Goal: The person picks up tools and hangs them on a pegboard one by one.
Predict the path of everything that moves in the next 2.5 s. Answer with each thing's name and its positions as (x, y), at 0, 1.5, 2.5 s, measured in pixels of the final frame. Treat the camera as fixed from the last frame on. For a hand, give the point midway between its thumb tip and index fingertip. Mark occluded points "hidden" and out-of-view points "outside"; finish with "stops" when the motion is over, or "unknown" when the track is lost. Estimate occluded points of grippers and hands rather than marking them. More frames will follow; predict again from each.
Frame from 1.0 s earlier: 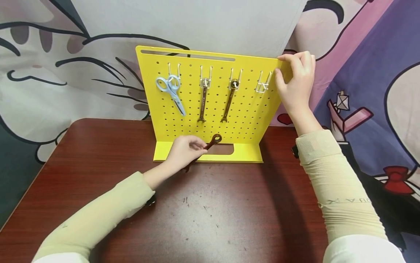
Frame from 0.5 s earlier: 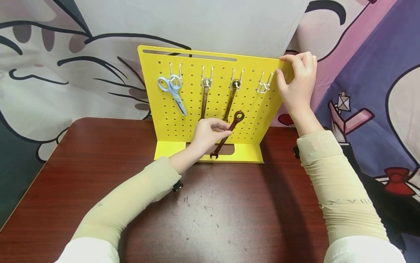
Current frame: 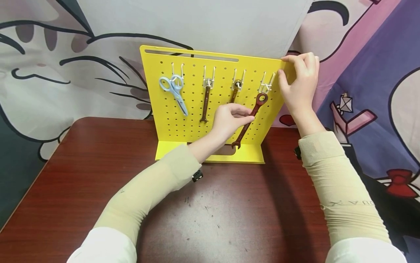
dark red combination wrench: (249, 122) (256, 109) (256, 106)
left hand: (253, 115) (259, 101) (236, 113)

